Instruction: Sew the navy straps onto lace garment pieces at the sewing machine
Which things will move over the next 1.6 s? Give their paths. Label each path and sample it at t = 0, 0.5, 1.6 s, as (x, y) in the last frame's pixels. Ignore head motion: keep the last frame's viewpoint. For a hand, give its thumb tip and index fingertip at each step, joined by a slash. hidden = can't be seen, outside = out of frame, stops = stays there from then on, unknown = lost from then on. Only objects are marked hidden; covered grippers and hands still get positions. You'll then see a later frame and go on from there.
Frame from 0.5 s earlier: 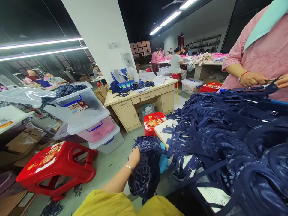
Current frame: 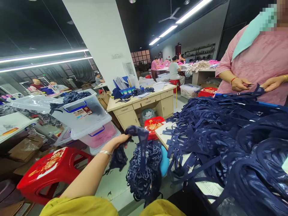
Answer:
navy lace garment piece: (130, 137) (185, 151) (242, 161)
left hand: (134, 132)/(132, 140) (209, 133)/(211, 149) (236, 137)/(231, 126)

